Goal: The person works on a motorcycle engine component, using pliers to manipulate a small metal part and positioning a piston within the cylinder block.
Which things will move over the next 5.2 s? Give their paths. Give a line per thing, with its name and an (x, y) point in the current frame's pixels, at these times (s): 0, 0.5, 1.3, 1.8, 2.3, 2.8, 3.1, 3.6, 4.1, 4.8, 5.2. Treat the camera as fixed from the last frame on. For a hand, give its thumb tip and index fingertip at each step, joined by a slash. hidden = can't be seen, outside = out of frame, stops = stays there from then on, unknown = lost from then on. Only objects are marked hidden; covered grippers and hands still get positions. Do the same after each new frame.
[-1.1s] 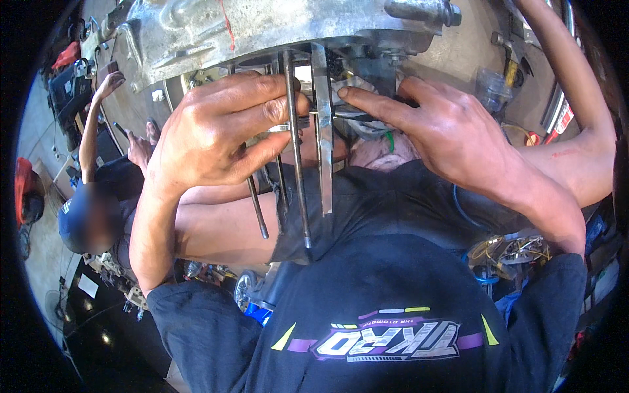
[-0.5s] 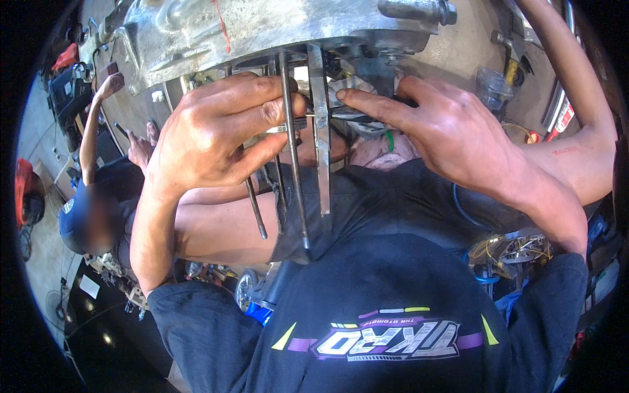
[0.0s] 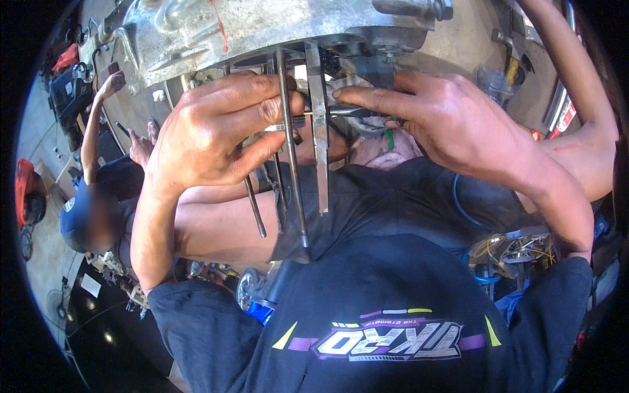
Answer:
green-handled needle-nose pliers: (366, 112) (365, 106) (371, 101) (378, 117) (379, 120) (380, 117) (375, 118) (367, 120) (374, 107) (367, 109) (357, 113)
left hand: (268, 134)/(290, 107) (263, 133)/(283, 104) (260, 138)/(276, 113) (262, 148)/(265, 103) (272, 146)/(274, 110) (276, 146)/(281, 106) (276, 147)/(281, 107) (272, 152)/(277, 117) (269, 152)/(268, 120) (271, 146)/(280, 116) (273, 147)/(278, 115)
right hand: (415, 118)/(354, 92) (412, 115)/(352, 92) (417, 114)/(356, 82) (427, 133)/(392, 105) (417, 129)/(386, 99) (418, 128)/(380, 102) (412, 131)/(376, 102) (407, 141)/(371, 101) (412, 127)/(375, 81) (414, 112)/(354, 80) (393, 116)/(343, 78)

